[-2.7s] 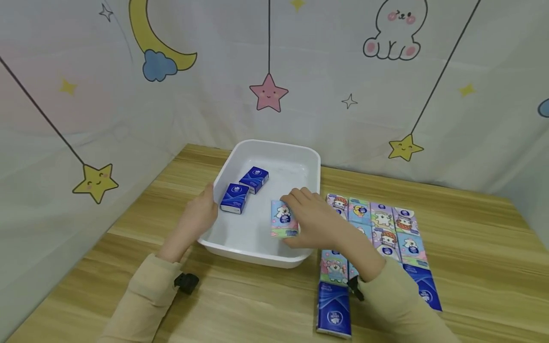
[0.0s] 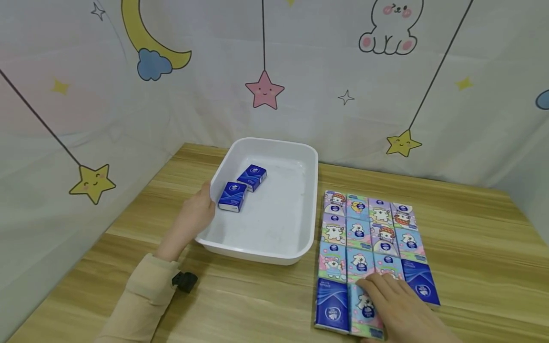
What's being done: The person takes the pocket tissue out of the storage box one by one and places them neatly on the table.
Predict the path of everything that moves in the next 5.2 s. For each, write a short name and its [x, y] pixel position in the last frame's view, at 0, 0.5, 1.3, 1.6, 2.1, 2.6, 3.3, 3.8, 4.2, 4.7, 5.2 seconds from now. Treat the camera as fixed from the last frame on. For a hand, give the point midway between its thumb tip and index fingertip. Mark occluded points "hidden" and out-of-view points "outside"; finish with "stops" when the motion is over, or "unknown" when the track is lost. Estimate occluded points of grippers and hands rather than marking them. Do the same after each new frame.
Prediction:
right hand: [348, 308] [344, 307] [338, 298] [331, 276] [308, 246] [281, 205] [244, 189] [236, 191] [227, 194] [228, 196] [231, 197]

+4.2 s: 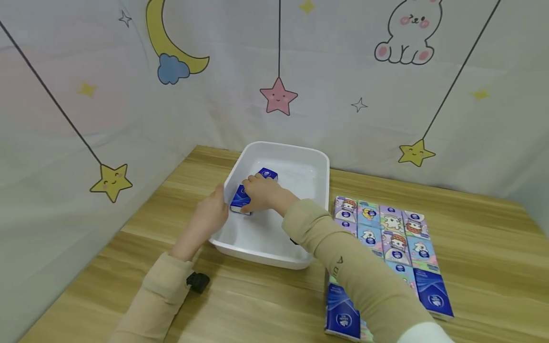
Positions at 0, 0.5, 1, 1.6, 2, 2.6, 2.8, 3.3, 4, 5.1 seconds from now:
dark blue tissue pack: [242, 199] [242, 199] [244, 200] [252, 202] [273, 211] [310, 244] [322, 256] [358, 288] [394, 312] [410, 328]
right hand: [239, 196] [240, 198] [242, 200] [248, 201] [265, 210] [299, 242] [310, 254] [344, 284] [375, 307] [391, 326]

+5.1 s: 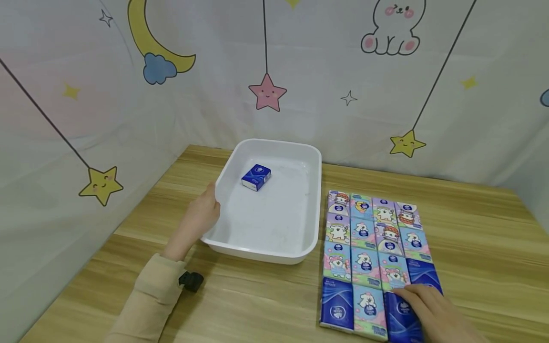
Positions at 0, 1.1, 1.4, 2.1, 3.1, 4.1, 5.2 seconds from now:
right hand: [385, 316] [381, 316] [379, 312] [354, 264] [302, 211] [264, 171] [250, 173]

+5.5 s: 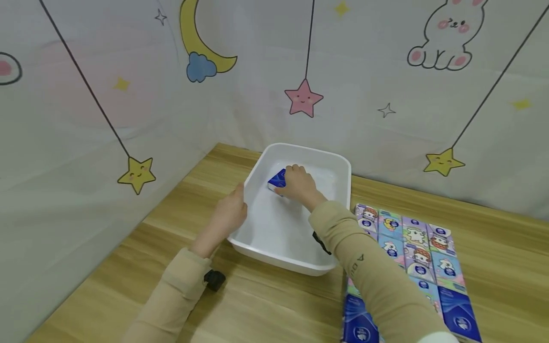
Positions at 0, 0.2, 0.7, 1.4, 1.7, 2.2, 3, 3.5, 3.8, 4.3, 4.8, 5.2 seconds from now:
dark blue tissue pack: [280, 180] [280, 181] [281, 181] [278, 177] [278, 170] [292, 183] [336, 221] [369, 257] [387, 279] [409, 298] [432, 322] [459, 334]
right hand: [277, 180] [278, 182] [280, 183] [278, 179] [278, 172] [290, 183] [332, 220] [360, 254] [376, 275] [396, 295] [417, 315] [446, 326]

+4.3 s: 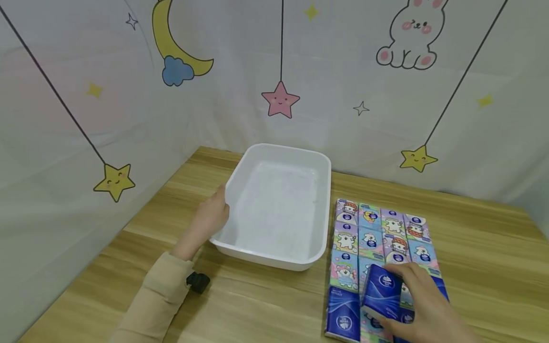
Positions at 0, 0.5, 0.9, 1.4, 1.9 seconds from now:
dark blue tissue pack: [383, 293] [405, 314] [433, 325] [446, 332] [446, 332]
right hand: [371, 290] [391, 309] [420, 319] [432, 331] [429, 335]

